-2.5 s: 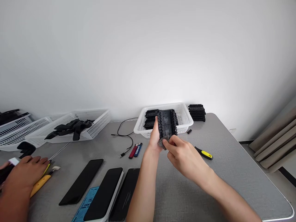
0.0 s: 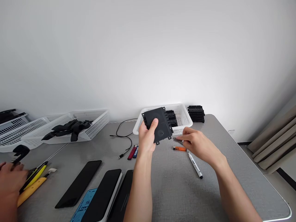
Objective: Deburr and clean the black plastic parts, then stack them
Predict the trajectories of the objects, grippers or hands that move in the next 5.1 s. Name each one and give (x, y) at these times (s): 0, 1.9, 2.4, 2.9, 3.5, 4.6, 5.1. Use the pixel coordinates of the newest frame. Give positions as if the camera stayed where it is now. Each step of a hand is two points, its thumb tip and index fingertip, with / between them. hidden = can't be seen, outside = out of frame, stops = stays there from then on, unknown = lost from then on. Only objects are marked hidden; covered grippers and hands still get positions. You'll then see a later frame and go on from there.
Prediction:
black ribbed plastic tray part: (157, 125) (170, 129) (174, 133) (178, 137) (176, 130) (164, 118) (179, 127)
gray abrasive cloth: (177, 138) (182, 119) (167, 131) (178, 116) (169, 125) (182, 138) (195, 137)
right hand: (184, 139)/(174, 139) (190, 126)/(182, 119) (177, 136)/(166, 133) (186, 124)/(177, 116) (178, 133)/(166, 129) (180, 121)/(179, 123) (190, 121)/(186, 120)

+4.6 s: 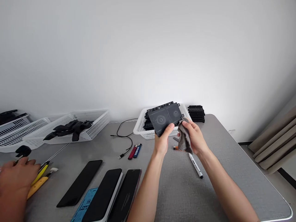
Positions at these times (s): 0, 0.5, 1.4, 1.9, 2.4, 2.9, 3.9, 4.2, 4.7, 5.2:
black ribbed plastic tray part: (165, 118) (180, 128) (176, 132) (168, 129) (168, 130) (168, 131) (170, 133) (170, 129) (176, 118) (181, 113)
gray abrasive cloth: (184, 138) (196, 137) (192, 131) (186, 141) (195, 142) (193, 151) (184, 154) (167, 169) stops
left hand: (173, 123)/(169, 114) (173, 133)/(173, 119) (177, 127)/(175, 122) (170, 122)/(167, 118) (167, 122)/(165, 118) (170, 123)/(168, 119) (172, 129)/(170, 123) (167, 132)/(167, 134) (162, 121)/(162, 111) (195, 134)/(200, 140)
right hand: (182, 121)/(180, 123) (192, 121)/(187, 120) (191, 119)/(190, 117) (185, 131)/(180, 130) (188, 134)/(186, 134) (185, 138)/(182, 139) (177, 143)/(175, 143) (178, 128)/(174, 134) (183, 123)/(180, 120) (189, 119)/(187, 118)

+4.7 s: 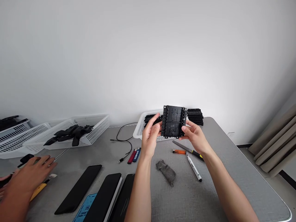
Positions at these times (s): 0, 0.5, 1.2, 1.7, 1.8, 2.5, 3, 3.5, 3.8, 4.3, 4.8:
black ribbed plastic tray part: (174, 121) (179, 117) (175, 122) (174, 123) (175, 123) (179, 121) (174, 124) (165, 121) (164, 121) (167, 121) (172, 123)
white marker pen: (194, 168) (194, 168) (194, 168) (194, 168) (194, 168) (194, 168) (194, 168) (194, 168) (187, 166) (206, 122) (185, 127)
left hand: (160, 125)/(160, 115) (193, 137)/(198, 143) (219, 179)/(224, 182) (220, 183)/(226, 190) (221, 183)/(224, 190) (181, 133)/(188, 137) (168, 130)/(165, 120) (159, 126)/(154, 120) (158, 126)/(154, 120) (161, 127)/(157, 120) (166, 128)/(162, 121)
right hand: (181, 127)/(177, 124) (186, 122)/(184, 122) (184, 126)/(180, 123) (183, 127)/(181, 126) (184, 127)/(181, 127) (188, 125)/(183, 124) (183, 127)/(182, 124) (190, 162)/(190, 156) (186, 158)/(184, 157) (200, 120)/(197, 117) (178, 130)/(177, 135)

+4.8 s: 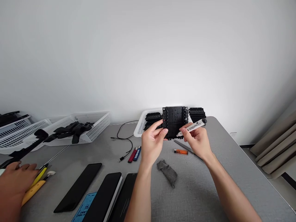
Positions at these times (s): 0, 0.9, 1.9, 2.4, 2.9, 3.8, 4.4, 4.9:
black ribbed plastic tray part: (175, 122) (177, 122) (178, 125) (178, 125) (181, 128) (182, 129) (170, 123) (168, 124)
white marker pen: (192, 127) (193, 127) (196, 137) (196, 140) (200, 131) (199, 131) (197, 137) (195, 171)
left hand: (169, 128)/(165, 120) (170, 129)/(166, 120) (172, 130)/(167, 121) (171, 130)/(166, 121) (175, 132)/(170, 123) (175, 133)/(170, 124) (164, 126)/(159, 120) (162, 127)/(158, 120)
right hand: (181, 129)/(180, 135) (182, 130)/(182, 135) (184, 134)/(184, 135) (183, 134)/(183, 137) (192, 128)/(187, 121) (191, 128)/(185, 120) (192, 150)/(193, 130) (197, 174)/(189, 175)

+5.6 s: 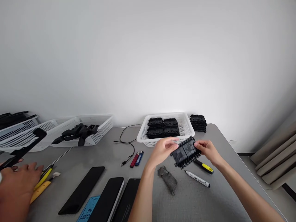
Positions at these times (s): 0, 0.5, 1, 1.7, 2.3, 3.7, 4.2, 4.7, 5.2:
black ribbed plastic tray part: (186, 152) (171, 116) (170, 121) stops
stack of black plastic parts: (198, 123) (198, 123) (198, 123) (198, 123) (198, 123) (200, 123) (203, 127) (206, 137) (208, 139)
black ribbed plastic tray part: hidden hidden hidden hidden hidden (199, 119) (201, 124) (204, 132) (204, 132)
left hand: (179, 146)/(181, 140) (164, 116)/(163, 113) unknown
right hand: (194, 143)/(197, 151) (176, 113)/(177, 115) (175, 118)/(176, 118) (191, 119)/(190, 117) (197, 126)/(196, 123) unknown

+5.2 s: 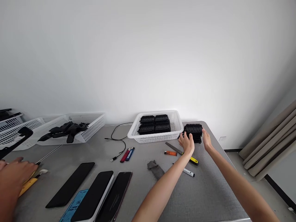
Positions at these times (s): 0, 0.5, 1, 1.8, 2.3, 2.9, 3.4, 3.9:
orange lighter: (171, 153) (171, 153) (171, 153) (177, 123) (184, 122) (185, 122) (157, 142) (158, 144)
stack of black plastic parts: (193, 134) (185, 140) stops
black ribbed plastic tray part: (193, 128) (193, 127) (159, 131) (160, 126) (167, 125) (162, 125) (166, 126) (171, 128)
left hand: (190, 134)/(187, 133) (184, 131)/(183, 131) (156, 131)/(155, 130) (153, 127)/(154, 125) (156, 132)/(157, 129) (154, 131)/(153, 126) (156, 133)/(159, 127) (156, 135)/(162, 132)
right hand: (203, 129)/(202, 127) (202, 132)/(203, 126) (171, 146)/(170, 145) (172, 123)/(176, 126) (177, 123)/(180, 125) (182, 121)/(180, 121) (158, 132)/(156, 141) (159, 136)/(160, 142)

